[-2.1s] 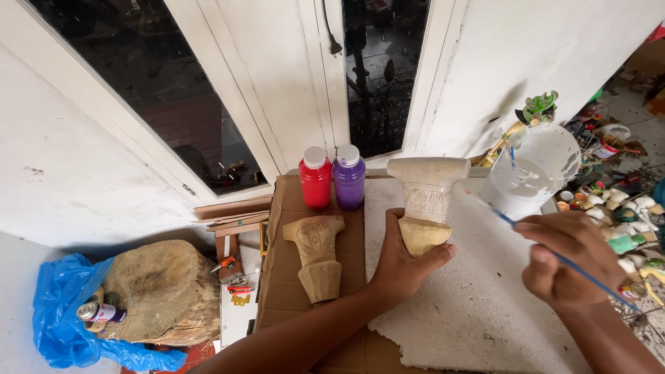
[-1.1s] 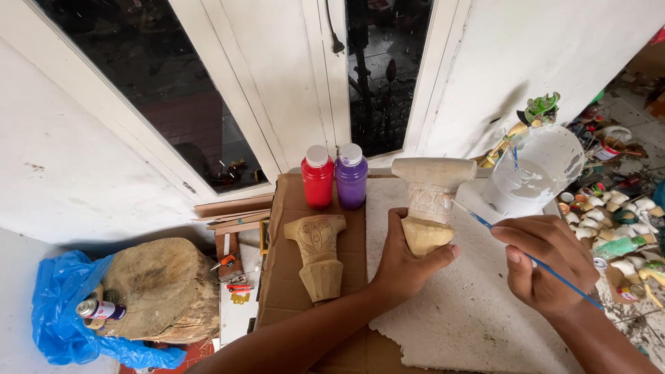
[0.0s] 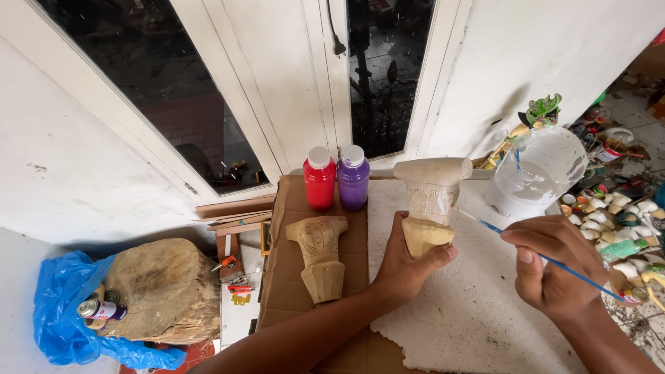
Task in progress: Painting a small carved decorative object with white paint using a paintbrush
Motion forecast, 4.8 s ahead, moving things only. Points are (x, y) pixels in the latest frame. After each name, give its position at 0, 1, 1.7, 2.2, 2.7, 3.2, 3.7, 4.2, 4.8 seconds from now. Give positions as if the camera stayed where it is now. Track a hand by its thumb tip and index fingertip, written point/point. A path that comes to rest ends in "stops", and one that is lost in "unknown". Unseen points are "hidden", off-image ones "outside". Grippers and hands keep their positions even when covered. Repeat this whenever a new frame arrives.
carved wooden ornament, partly painted white: (430, 206) (431, 207) (432, 207) (433, 209) (436, 211) (437, 212) (440, 213) stops
thin blue paintbrush: (541, 256) (530, 249) (541, 260) (536, 272) (541, 262) (540, 261) (546, 264) (527, 271) (519, 268)
left hand: (452, 250)/(429, 222) (448, 250)/(436, 230) (448, 249)/(437, 229) (454, 251)/(430, 224) (459, 258)/(428, 229) stops
right hand: (526, 249)/(509, 235) (522, 248)/(505, 232) (524, 253)/(507, 239) (523, 265)/(504, 250) (525, 255)/(509, 241) (525, 255)/(510, 239) (529, 255)/(516, 241) (512, 262)/(496, 251) (507, 262)/(491, 248)

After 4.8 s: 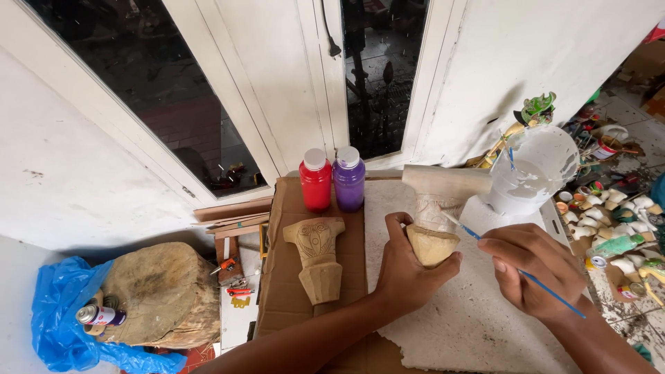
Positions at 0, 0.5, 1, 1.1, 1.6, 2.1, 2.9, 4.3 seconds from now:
carved wooden ornament, partly painted white: (437, 213) (439, 213) (439, 213) (438, 213) (439, 213) (439, 213) (440, 212) (422, 208)
thin blue paintbrush: (513, 265) (509, 263) (516, 270) (510, 267) (522, 270) (506, 264) (503, 264) (542, 246)
left hand: (458, 258)/(418, 227) (458, 256)/(418, 227) (459, 257)/(417, 228) (459, 257)/(419, 228) (459, 257)/(416, 226) (458, 256)/(416, 228) (458, 256)/(418, 228) (448, 249)/(421, 222)
right hand: (501, 259)/(486, 246) (500, 260)/(485, 244) (502, 263)/(487, 248) (496, 261)/(482, 247) (507, 263)/(491, 248) (493, 260)/(476, 247) (494, 262)/(475, 248) (534, 241)/(513, 231)

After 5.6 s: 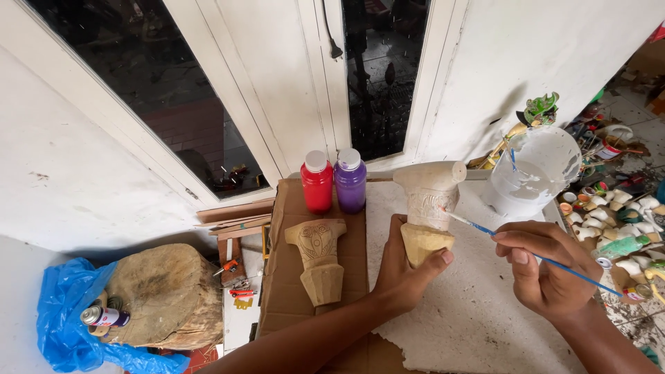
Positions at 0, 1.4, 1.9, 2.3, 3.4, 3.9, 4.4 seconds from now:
thin blue paintbrush: (533, 255) (535, 248) (538, 243) (526, 241) (529, 248) (533, 252) (525, 256)
left hand: (449, 252)/(428, 223) (444, 250)/(420, 231) (444, 250)/(428, 229) (436, 244)/(430, 227) (436, 249)/(430, 229) (441, 251)/(429, 232) (447, 251)/(422, 230)
right hand: (520, 248)/(501, 236) (518, 242)/(502, 230) (527, 239)/(507, 224) (514, 232)/(496, 224) (520, 242)/(502, 231) (522, 249)/(504, 235) (513, 254)/(494, 239)

